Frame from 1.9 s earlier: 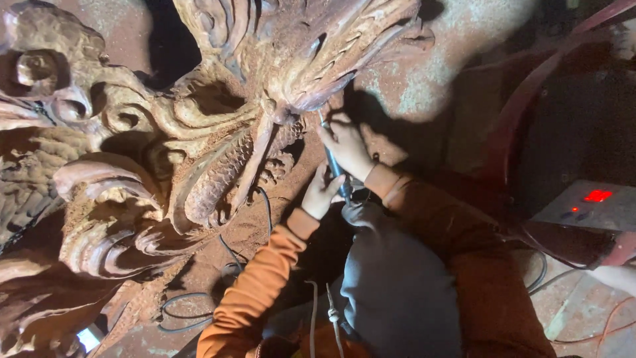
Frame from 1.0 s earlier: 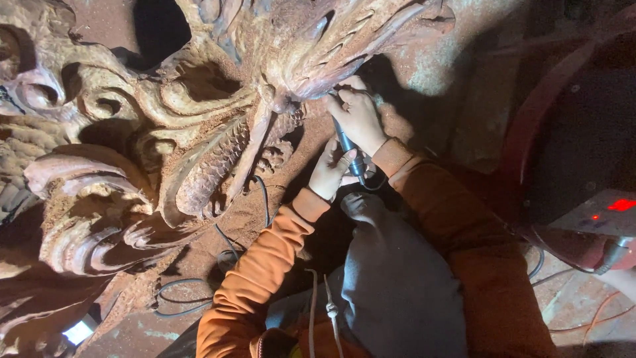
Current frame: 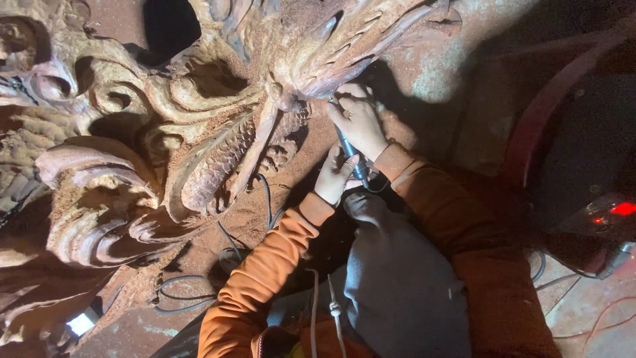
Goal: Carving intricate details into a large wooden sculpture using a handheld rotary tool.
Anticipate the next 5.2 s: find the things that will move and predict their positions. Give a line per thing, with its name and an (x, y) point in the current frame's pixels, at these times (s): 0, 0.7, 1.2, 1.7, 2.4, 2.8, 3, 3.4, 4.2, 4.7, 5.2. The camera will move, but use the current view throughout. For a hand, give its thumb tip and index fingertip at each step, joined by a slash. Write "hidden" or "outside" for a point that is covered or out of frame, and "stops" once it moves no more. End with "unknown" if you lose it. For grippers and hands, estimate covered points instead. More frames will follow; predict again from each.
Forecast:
left hand: (358, 157)/(349, 137) (357, 153)/(347, 134) (358, 153)/(348, 134) (366, 149)/(357, 128) (354, 151)/(347, 132) (352, 152)/(345, 134) (351, 153)/(345, 136) (347, 155)/(340, 139) (345, 156)/(337, 138) (343, 159)/(336, 142) (348, 153)/(340, 135)
right hand: (325, 102)/(337, 113) (331, 101)/(341, 109) (331, 103)/(341, 111) (336, 91)/(345, 104) (337, 94)/(343, 99) (338, 93)/(344, 104) (334, 96)/(342, 104) (330, 100)/(339, 106) (329, 102)/(336, 109) (323, 102)/(333, 114) (332, 94)/(341, 108)

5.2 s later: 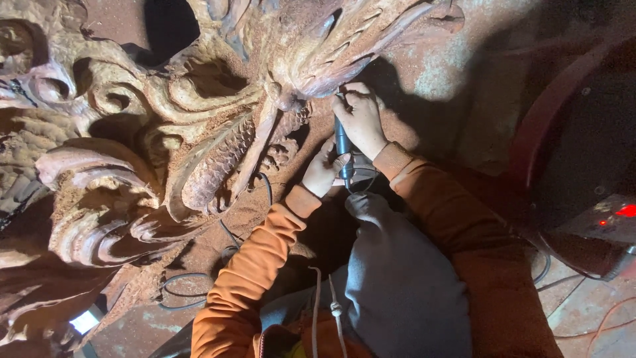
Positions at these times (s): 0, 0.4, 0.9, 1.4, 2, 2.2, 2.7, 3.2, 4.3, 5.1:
dark handheld rotary carving tool: (343, 142) (346, 138) (342, 141) (341, 142) (341, 142) (341, 144) (352, 133) (364, 128) (379, 119) (347, 152)
left hand: (348, 153)/(341, 135) (351, 150)/(344, 133) (345, 148)/(337, 131) (341, 149)/(334, 133) (347, 154)/(338, 135) (346, 155)/(337, 135) (358, 145)/(350, 127) (376, 135)/(369, 125) (388, 122)/(383, 117) (355, 166)/(345, 151)
right hand: (331, 95)/(341, 108) (338, 91)/(346, 105) (334, 93)/(342, 106) (332, 96)/(340, 106) (330, 98)/(339, 107) (328, 99)/(337, 108) (342, 86)/(351, 102) (346, 78)/(351, 96) (352, 74)/(365, 81) (329, 116)/(335, 133)

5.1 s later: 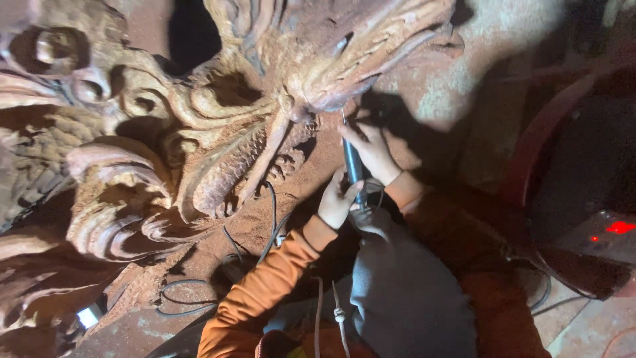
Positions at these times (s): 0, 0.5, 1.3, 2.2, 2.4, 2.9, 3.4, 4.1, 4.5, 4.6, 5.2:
dark handheld rotary carving tool: (352, 161) (323, 194) (339, 208) (291, 263) (241, 268) (208, 234) (196, 221) (192, 218) (195, 214) (192, 213) (186, 214)
left hand: (359, 175)/(350, 162) (327, 206)/(332, 207) (182, 334)/(180, 313) (231, 335)/(226, 305) (225, 342)/(205, 319) (225, 242)/(194, 240) (234, 217)/(189, 202) (239, 212)/(194, 197) (226, 211)/(182, 197) (223, 211)/(180, 197) (213, 215)/(169, 201)
right hand: (337, 125)/(341, 142) (306, 181)/(313, 184) (329, 183)/(328, 194) (255, 250)/(282, 255) (208, 260)/(227, 256) (168, 194)/(178, 199) (131, 205)/(148, 207) (123, 213)/(140, 219) (132, 197)/(151, 209) (130, 198)/(149, 209) (126, 196)/(149, 209)

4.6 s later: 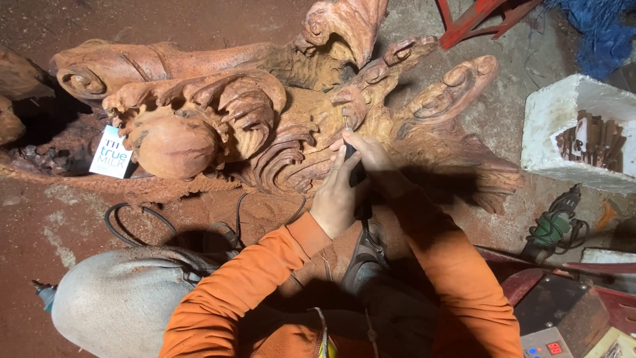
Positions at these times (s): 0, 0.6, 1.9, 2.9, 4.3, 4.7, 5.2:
dark handheld rotary carving tool: (356, 169) (357, 167) (372, 161) (359, 174) (337, 228) (364, 172) (367, 172)
left hand: (370, 183)/(357, 155) (373, 180)/(357, 152) (400, 165)/(382, 150) (375, 189)/(367, 168) (350, 244)/(354, 240) (377, 193)/(379, 190) (382, 191)/(381, 188)
right hand: (343, 131)/(329, 144) (342, 128)/(329, 144) (355, 129)/(337, 147) (343, 133)/(337, 146) (317, 195)/(324, 201) (342, 138)/(350, 139) (349, 133)/(357, 142)

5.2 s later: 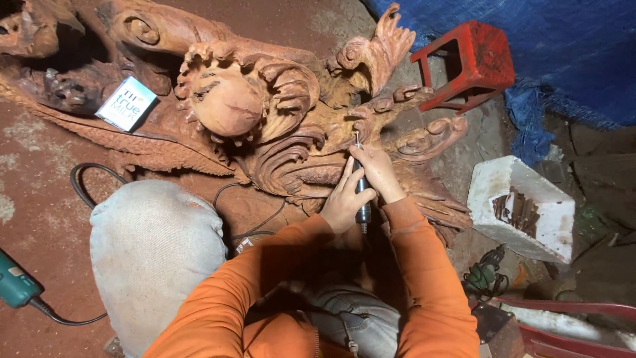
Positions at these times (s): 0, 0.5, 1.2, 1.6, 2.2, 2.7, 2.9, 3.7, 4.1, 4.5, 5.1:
dark handheld rotary carving tool: (361, 183) (358, 183) (356, 181) (355, 182) (353, 180) (351, 182) (350, 181) (349, 182) (350, 178) (350, 181) (335, 200)
left hand: (373, 199)/(374, 196) (368, 201)/(370, 198) (364, 200)/(366, 196) (364, 201)/(365, 197) (361, 195)/(362, 193) (357, 201)/(358, 197) (358, 201)/(358, 197) (357, 203)/(358, 198) (359, 200)/(359, 193) (359, 200)/(359, 194) (342, 225)/(343, 197)
right hand: (350, 148)/(352, 158) (350, 148)/(352, 155) (350, 148)/(350, 158) (347, 151)/(350, 160) (347, 146)/(349, 158) (346, 148)/(350, 159) (346, 148)/(349, 159) (346, 149)/(346, 157) (347, 145)/(348, 156) (345, 149)/(348, 160) (333, 174)/(332, 183)

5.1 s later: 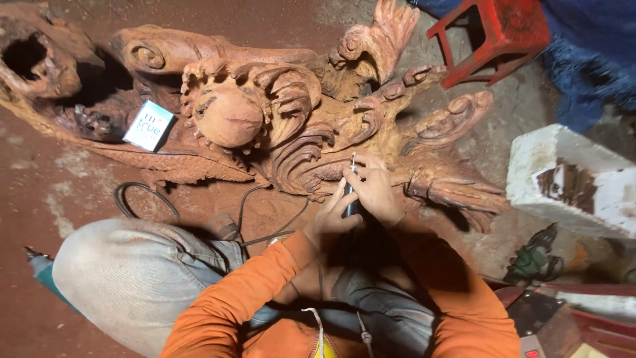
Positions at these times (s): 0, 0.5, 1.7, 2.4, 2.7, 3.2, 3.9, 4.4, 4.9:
dark handheld rotary carving tool: (350, 194) (333, 226) (306, 175) (305, 174) (306, 175) (313, 171) (285, 224) (280, 242) (280, 199)
left hand: (361, 218)/(359, 190) (342, 242)/(346, 238) (304, 185)/(305, 163) (305, 184)/(304, 162) (304, 184)/(304, 162) (312, 181)/(311, 161) (282, 232)/(278, 215) (270, 243)/(266, 231) (279, 205)/(281, 187)
right hand: (343, 168)/(345, 177) (324, 191)/(329, 205) (306, 158)/(305, 170) (305, 157)/(303, 169) (305, 158)/(305, 169) (312, 154)/(315, 167) (282, 203)/(285, 213) (273, 222)/(277, 233) (286, 187)/(280, 196)

